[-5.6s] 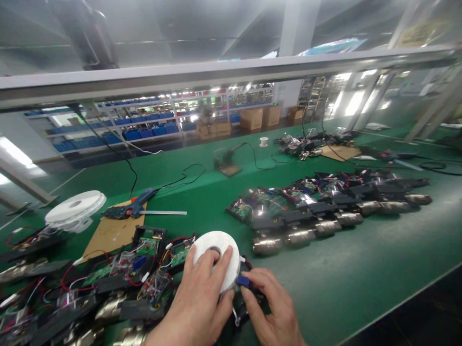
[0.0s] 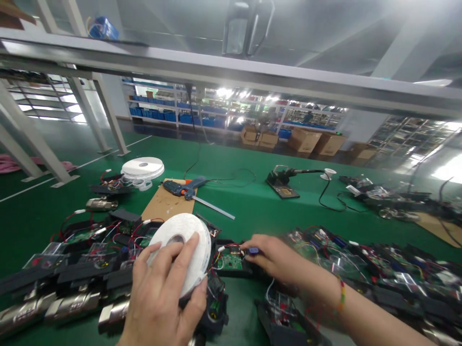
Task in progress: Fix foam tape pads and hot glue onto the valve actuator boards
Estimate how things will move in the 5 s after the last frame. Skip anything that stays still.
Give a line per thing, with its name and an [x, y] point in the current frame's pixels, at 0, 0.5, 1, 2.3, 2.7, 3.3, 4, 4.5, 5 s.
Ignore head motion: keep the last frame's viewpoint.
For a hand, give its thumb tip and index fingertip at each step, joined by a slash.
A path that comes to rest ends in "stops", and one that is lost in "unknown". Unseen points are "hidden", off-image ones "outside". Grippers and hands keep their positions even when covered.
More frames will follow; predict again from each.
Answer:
white foam tape roll: [179, 254] [206, 233] [216, 229] [227, 215] [216, 253] [217, 242] stops
valve actuator with circuit board and blue capacitor: [231, 259] [235, 262] [240, 263] [242, 262] [240, 259] [239, 264] stops
left hand: [193, 275]/[197, 239] [219, 246]/[222, 222] [227, 245]/[232, 222] [237, 231]/[233, 203] [223, 265]/[222, 230] [223, 252]/[219, 215] [219, 255]/[215, 216] [214, 258]/[211, 215] [212, 258]/[210, 214]
right hand: [248, 257]/[239, 252] [243, 248]/[240, 249] [243, 248]/[241, 246] [244, 234]/[246, 240] [244, 238]/[242, 237] [248, 265]/[244, 272] [252, 264]/[239, 268] [259, 276]/[243, 273] [252, 277]/[242, 278]

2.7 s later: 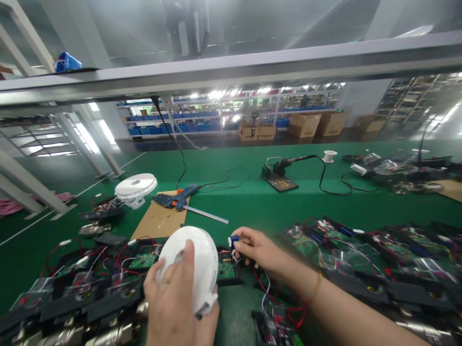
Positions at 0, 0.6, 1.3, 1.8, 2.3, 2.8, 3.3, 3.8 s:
white foam tape roll: [188, 269] [196, 255] [193, 257] stops
left hand: [202, 281]/[187, 244] [205, 265]/[195, 225] [199, 269]/[189, 228] [193, 273]/[183, 228] stops
right hand: [230, 245]/[231, 243] [238, 274]/[235, 282] [243, 272]/[230, 278] [251, 284]/[236, 283] [243, 287]/[235, 288] [240, 288]/[238, 292] [239, 285]/[231, 283] [236, 280]/[231, 283]

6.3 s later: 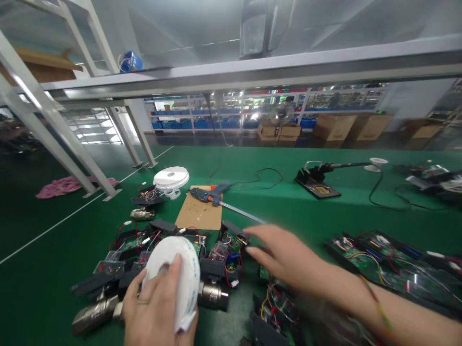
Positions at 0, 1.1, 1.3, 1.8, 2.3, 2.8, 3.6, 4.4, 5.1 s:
white foam tape roll: [173, 279] [192, 266] [192, 264] [196, 268] [201, 271] [215, 274] [204, 269] [226, 224] [231, 239]
valve actuator with circuit board and blue capacitor: [231, 243] [244, 232] [244, 228] [241, 242] [238, 241] [244, 242] [246, 241] [247, 246] [247, 252]
left hand: [192, 290]/[192, 254] [198, 287]/[212, 252] [197, 288]/[213, 253] unknown
right hand: [249, 257]/[241, 238] [258, 222]/[257, 221] [258, 219]/[258, 218] [230, 225]/[232, 223] [243, 286]/[248, 269] [247, 223]/[248, 230] [250, 233]/[247, 234] [250, 232]/[251, 230] [253, 238]/[250, 237]

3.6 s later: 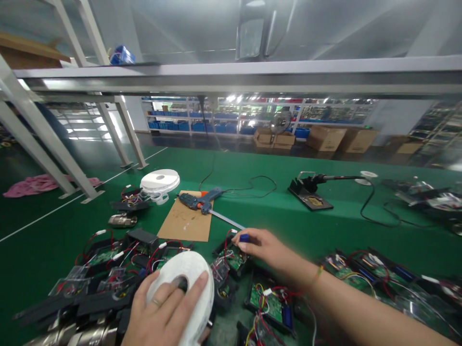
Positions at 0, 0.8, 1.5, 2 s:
white foam tape roll: [180, 293] [212, 236] [217, 253] [222, 247]
valve actuator with circuit board and blue capacitor: [232, 257] [234, 262] [234, 269] [235, 269]
left hand: [197, 316]/[203, 277] [225, 243]/[223, 222] [220, 259]/[219, 231] [221, 262]/[227, 239]

